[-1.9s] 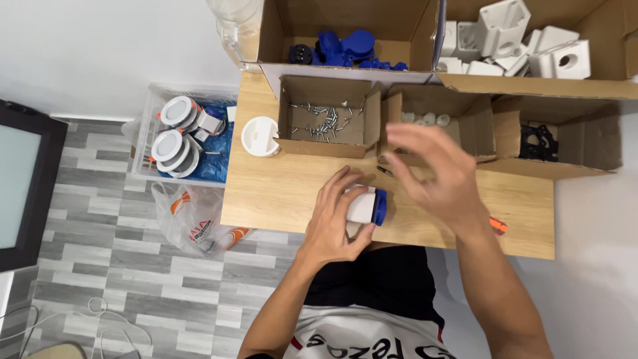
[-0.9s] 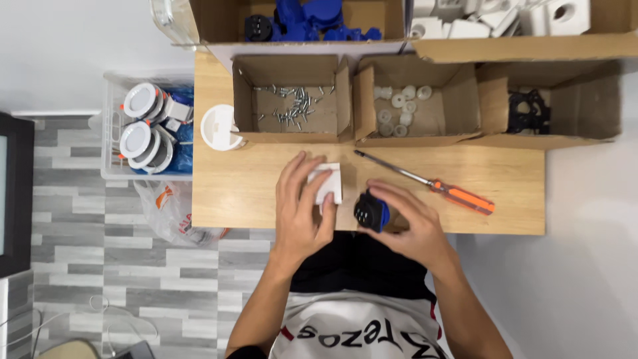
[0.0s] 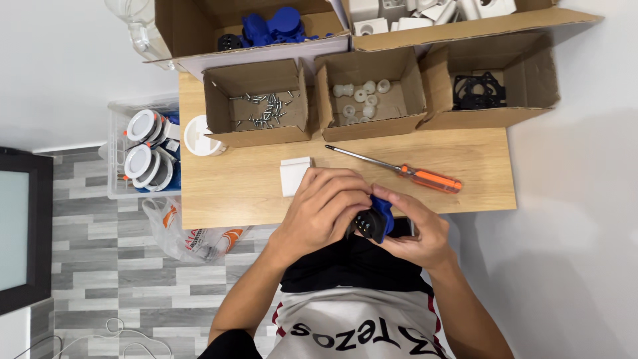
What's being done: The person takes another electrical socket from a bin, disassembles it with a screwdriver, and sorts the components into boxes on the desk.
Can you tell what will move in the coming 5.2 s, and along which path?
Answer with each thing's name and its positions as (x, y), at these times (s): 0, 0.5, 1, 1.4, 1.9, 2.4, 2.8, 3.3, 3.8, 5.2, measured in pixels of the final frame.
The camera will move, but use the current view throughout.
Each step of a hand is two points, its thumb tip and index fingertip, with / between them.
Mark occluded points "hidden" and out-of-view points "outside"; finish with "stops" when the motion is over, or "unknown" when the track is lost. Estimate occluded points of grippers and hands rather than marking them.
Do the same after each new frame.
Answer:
blue socket with flip lid: (374, 219) (403, 212) (433, 215) (428, 216) (364, 208) (320, 216) (307, 208) (309, 201) (313, 201) (325, 197)
orange-handled screwdriver: (402, 171) (402, 171) (402, 171) (402, 171) (402, 171) (393, 184) (403, 238) (368, 267) stops
black rubber gasket: (368, 224) (400, 220) (489, 100) hidden hidden hidden hidden hidden hidden hidden
left hand: (366, 203)/(370, 201) (394, 199)/(395, 198) (466, 107)/(468, 108) (440, 192)/(439, 171) (370, 230)/(349, 188) (292, 205)/(319, 193) (284, 193)/(309, 189) (283, 189)/(310, 180) (290, 196)/(311, 181) (300, 187)/(321, 182)
right hand: (359, 223)/(387, 192) (377, 228)/(416, 188) (406, 229)/(452, 195) (402, 231)/(452, 199) (368, 227)/(395, 180) (389, 191)/(390, 177) (407, 253)/(403, 220) (367, 283)/(366, 252) (369, 278)/(367, 248) (374, 275)/(370, 246)

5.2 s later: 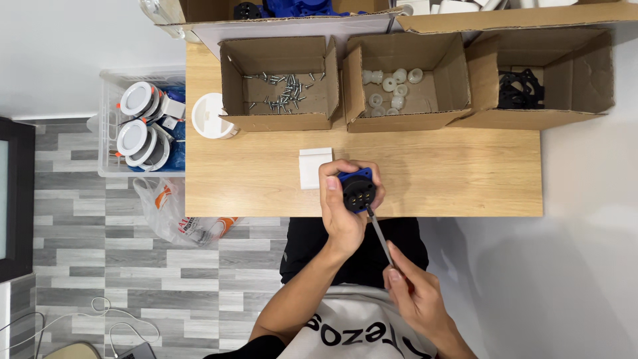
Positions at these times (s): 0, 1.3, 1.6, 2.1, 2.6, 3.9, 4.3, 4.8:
blue socket with flip lid: (358, 190) (366, 190) (369, 192) (373, 190) (377, 191) (336, 210) (363, 218) (378, 204)
orange-handled screwdriver: (391, 262) (396, 263) (397, 264) (398, 266) (398, 272) (415, 195) (396, 188) (389, 181)
left hand: (331, 179)/(354, 174) (344, 175)/(362, 174) (349, 178)/(366, 176) (352, 183)/(367, 175) (357, 179)/(374, 175) (343, 238)/(330, 189) (360, 239)/(368, 185) (361, 206)/(380, 175)
right hand: (394, 274)/(392, 244) (393, 274)/(392, 246) (393, 274)/(392, 246) (395, 277)/(388, 245) (397, 280)/(383, 248) (415, 199)/(416, 186) (404, 194)/(401, 183) (402, 188)/(397, 178)

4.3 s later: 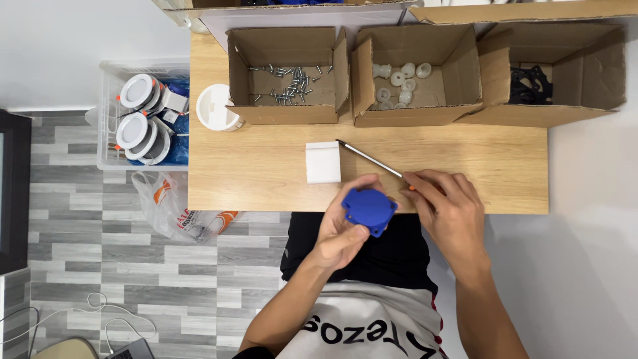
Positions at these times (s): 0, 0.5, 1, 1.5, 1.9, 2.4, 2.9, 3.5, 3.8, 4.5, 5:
blue socket with flip lid: (369, 210) (384, 197) (380, 197) (382, 202) (393, 212) (390, 209) (390, 210) (388, 213) (387, 213) (395, 218) (398, 225)
left hand: (366, 231)/(373, 178) (366, 198)/(386, 168) (359, 191)/(386, 168) (358, 191)/(386, 169) (368, 207)/(396, 187) (370, 208)/(393, 188) (370, 203)/(397, 190) (369, 203)/(397, 193) (365, 200)/(394, 185) (370, 205)/(399, 187) (375, 213)/(405, 195)
right hand: (409, 188)/(406, 176) (407, 182)/(402, 171) (383, 220)/(396, 193) (388, 217)/(394, 206) (408, 188)/(415, 177) (415, 163)/(419, 164) (409, 161)/(415, 163) (406, 180)/(414, 177) (402, 199)/(413, 188) (410, 209)/(422, 189) (415, 217)/(428, 198)

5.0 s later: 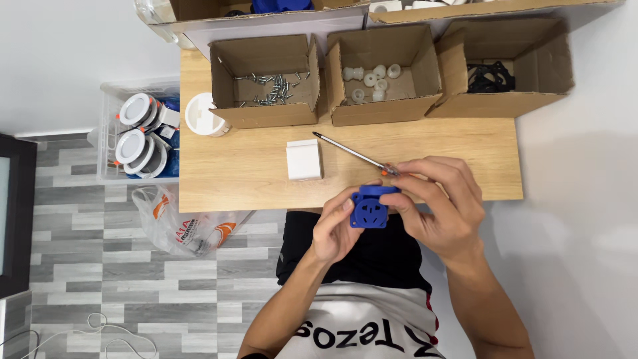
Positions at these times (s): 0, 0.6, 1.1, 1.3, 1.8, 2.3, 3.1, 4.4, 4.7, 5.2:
blue socket with flip lid: (371, 208) (380, 221) (369, 228) (365, 231) (360, 238) (353, 223) (354, 184) (364, 167) (364, 183) (359, 182)
left hand: (352, 201)/(379, 183) (358, 222)/(390, 205) (346, 235)/(377, 205) (343, 241)/(374, 211) (330, 251)/(360, 216) (330, 241)/(350, 203) (329, 196)/(345, 154) (365, 196)/(359, 147) (368, 227)/(367, 193) (349, 230)/(353, 187)
right hand: (380, 195)/(392, 177) (387, 248)/(409, 217) (382, 282)/(393, 259) (376, 286)/(389, 264) (365, 287)/(379, 272) (364, 253)/(366, 273) (355, 218)/(374, 204) (369, 188)/(385, 141) (375, 201)/(380, 168) (382, 233)/(393, 222)

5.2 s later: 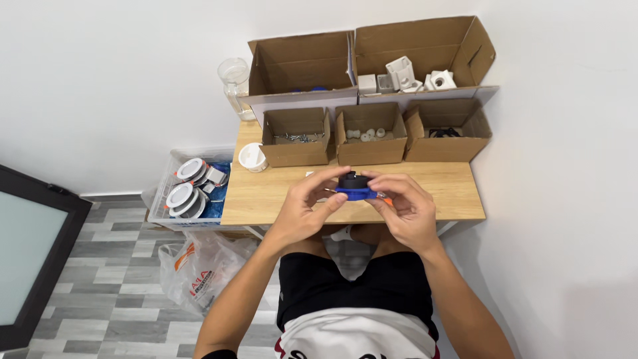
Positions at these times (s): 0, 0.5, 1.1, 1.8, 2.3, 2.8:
blue socket with flip lid: (355, 186) (345, 134) (316, 84) (311, 81) stops
white socket housing: (311, 175) (311, 175) (311, 175) (324, 173) (341, 177) (344, 178)
left hand: (345, 196)/(348, 168) (345, 143)/(337, 122) (324, 72)/(320, 57) (296, 171)/(291, 158) (333, 191)/(331, 165) (338, 191)/(333, 162)
right hand: (366, 198)/(371, 186) (364, 170)/(373, 149) (322, 191)/(320, 169) (322, 192)/(328, 158) (339, 197)/(350, 162) (358, 182)/(350, 163)

